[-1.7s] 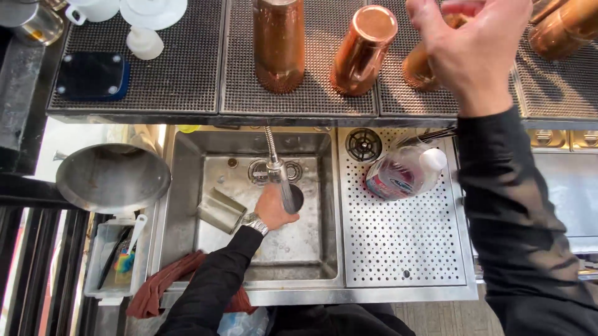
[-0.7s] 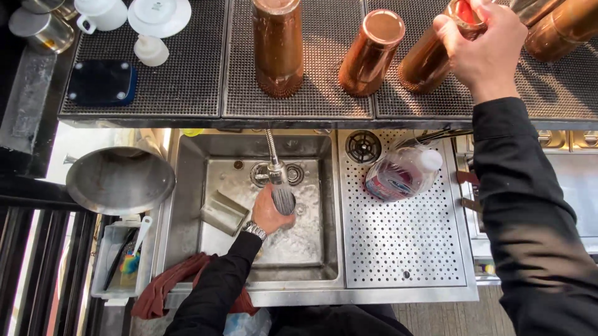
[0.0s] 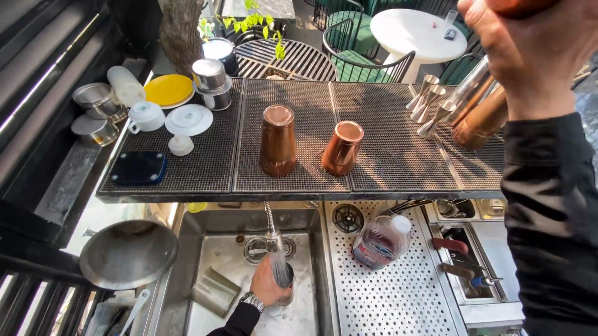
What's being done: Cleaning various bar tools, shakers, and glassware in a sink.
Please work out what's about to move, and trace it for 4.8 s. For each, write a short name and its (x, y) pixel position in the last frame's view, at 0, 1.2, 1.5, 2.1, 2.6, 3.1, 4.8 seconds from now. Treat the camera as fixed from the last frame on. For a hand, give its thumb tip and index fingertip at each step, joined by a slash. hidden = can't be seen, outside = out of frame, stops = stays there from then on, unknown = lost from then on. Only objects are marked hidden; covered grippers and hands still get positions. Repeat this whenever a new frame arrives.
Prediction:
tall copper shaker tin: (278, 141) (514, 146) (489, 149) hidden hidden hidden (491, 154)
large copper shaker tin: (521, 7) (574, 115) (524, 127) hidden hidden hidden (509, 133)
copper shaker tin: (282, 276) (280, 273) (285, 268) (289, 285) (273, 267) (290, 276) (407, 139)
left hand: (290, 287)/(277, 253) (290, 286)/(272, 251) (293, 282)/(277, 250) (276, 261)/(279, 261) (259, 249)/(246, 249) (288, 275)/(284, 271) (289, 265)/(292, 267)
right hand: (486, 18)/(507, 10) (518, 132)/(560, 119) (479, 146)/(524, 141) (286, 307)/(296, 284) (292, 264)/(280, 272) (307, 270)/(295, 275) (410, 127)/(429, 116)

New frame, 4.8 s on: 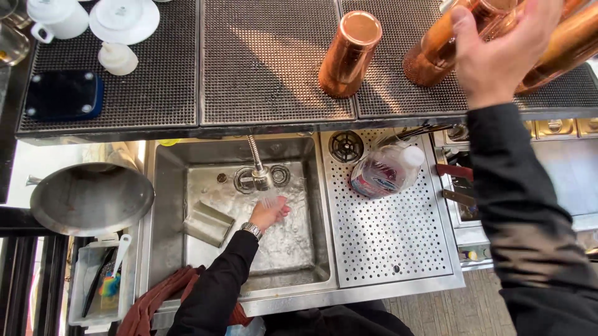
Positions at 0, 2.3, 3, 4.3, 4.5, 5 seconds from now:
copper shaker tin: (447, 45) outside hidden hidden hidden hidden
steel jigger: hidden outside (269, 207) (295, 243) (296, 241) (305, 243)
Hawthorne cocktail strainer: (278, 175) (278, 175) (278, 175) (266, 220) (273, 214) (263, 215)
left hand: (285, 200)/(287, 200) (263, 208)/(271, 214) (250, 237)/(251, 235) (269, 231)/(269, 234) (272, 230)/(274, 234) (264, 230)/(268, 233)
right hand: (455, 25)/(489, 4) outside (264, 221)/(268, 210) (280, 234)/(290, 232) (284, 241)/(290, 233) (287, 235)/(296, 231)

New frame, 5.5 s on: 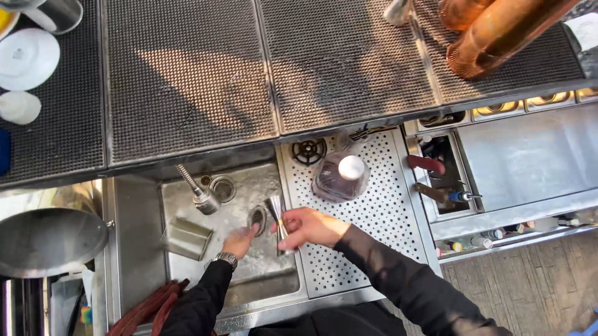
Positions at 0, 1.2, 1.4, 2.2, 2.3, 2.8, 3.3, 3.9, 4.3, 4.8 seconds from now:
Hawthorne cocktail strainer: (257, 220) (231, 242) (230, 234) (227, 235) (229, 235) (230, 237) (248, 230) (472, 168) hidden hidden
small fine mesh strainer: (221, 189) (221, 189) (221, 189) (221, 189) (221, 189) (219, 191) (241, 215) (270, 247) (242, 238) (233, 238)
left hand: (258, 229)/(253, 234) (230, 237)/(235, 231) (224, 230)/(233, 226) (235, 230)/(230, 219) (238, 228)/(232, 219) (221, 205)/(223, 192) (230, 208)/(230, 201) (264, 240)/(265, 234) (239, 222)/(239, 223) (234, 232)/(235, 231)
right hand: (283, 244)/(274, 229) (240, 253)/(240, 255) (251, 248)/(247, 236) (246, 245)/(247, 232) (245, 247)/(247, 236) (250, 249)/(253, 239) (268, 250)/(268, 237) (471, 202)/(477, 189) (451, 125)/(447, 125) (445, 115)/(441, 107)

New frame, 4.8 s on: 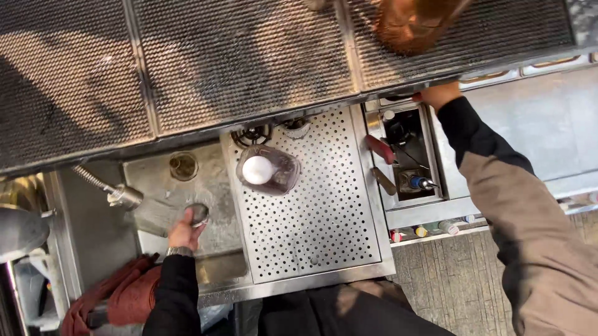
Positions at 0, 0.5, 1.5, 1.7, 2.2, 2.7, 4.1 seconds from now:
small fine mesh strainer: (197, 214) (196, 215) (194, 214) (188, 212) (195, 212) (302, 212) (421, 80)
short heart-shaped glass: (171, 247) (171, 247) (171, 247) (182, 247) (197, 232) (214, 216) (199, 217)
left hand: (191, 210)/(196, 208) (189, 206)/(195, 210) (178, 203)/(190, 207) (188, 236)/(179, 231) (196, 229)/(192, 230) (211, 214)/(207, 210) (189, 215)/(194, 213)
right hand: (417, 81)/(416, 69) (287, 265)/(276, 246) (196, 216)/(196, 215) (194, 214)/(195, 209) (204, 224)/(202, 213) (321, 223)/(326, 204) (415, 85)/(452, 75)

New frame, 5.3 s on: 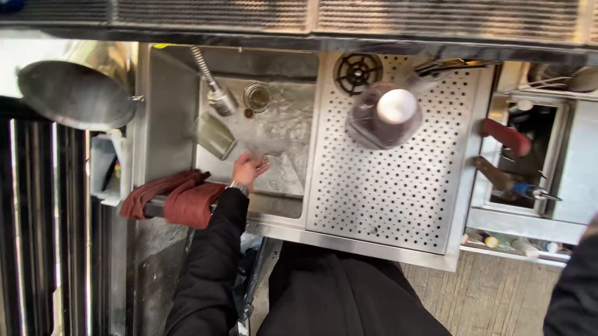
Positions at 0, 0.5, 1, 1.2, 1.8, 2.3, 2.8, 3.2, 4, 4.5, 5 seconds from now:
short heart-shaped glass: (259, 157) (260, 148) (266, 159) (268, 158) (257, 141) (254, 156) (269, 169) (255, 160) outside outside hidden
tall heart-shaped glass: (215, 136) (215, 136) (215, 136) (215, 136) (215, 136) (212, 132) (245, 145) (270, 150) (250, 148) (261, 154) (274, 159)
left hand: (258, 160)/(259, 152) (258, 157)/(262, 145) (262, 152)/(268, 151) (266, 146)/(267, 146) (249, 135)/(239, 122) (226, 138)/(214, 126) (239, 155)/(236, 152) (265, 163)/(266, 154) (247, 162)/(247, 161) (246, 160)/(248, 155) (257, 139)/(265, 142)

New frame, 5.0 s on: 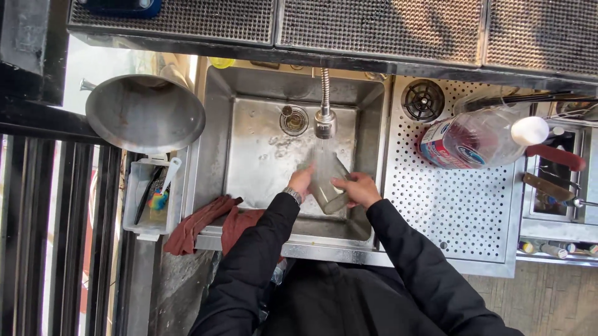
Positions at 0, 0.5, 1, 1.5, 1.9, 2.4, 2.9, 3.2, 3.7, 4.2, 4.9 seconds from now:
tall heart-shaped glass: (328, 183) (308, 161) (326, 164) (313, 170) (309, 167) (317, 164) (310, 177) (323, 153) (320, 177) (325, 185) (332, 165)
left hand: (313, 163)/(315, 166) (296, 153)/(308, 154) (306, 157)/(318, 157) (295, 162)/(306, 166) (296, 160)/(307, 163) (323, 168)/(303, 157) (301, 188)/(295, 160) (308, 167)/(301, 137) (306, 168)/(304, 157) (309, 160)/(310, 164) (317, 140)/(313, 133)
right hand: (333, 180)/(347, 179) (329, 159)/(331, 149) (329, 160)/(339, 152) (330, 164)/(325, 156) (321, 175)/(327, 152) (343, 161)/(338, 161) (312, 188)/(318, 164) (319, 172)/(337, 144) (325, 166)/(333, 160) (328, 175)/(332, 173) (350, 164)/(331, 171)

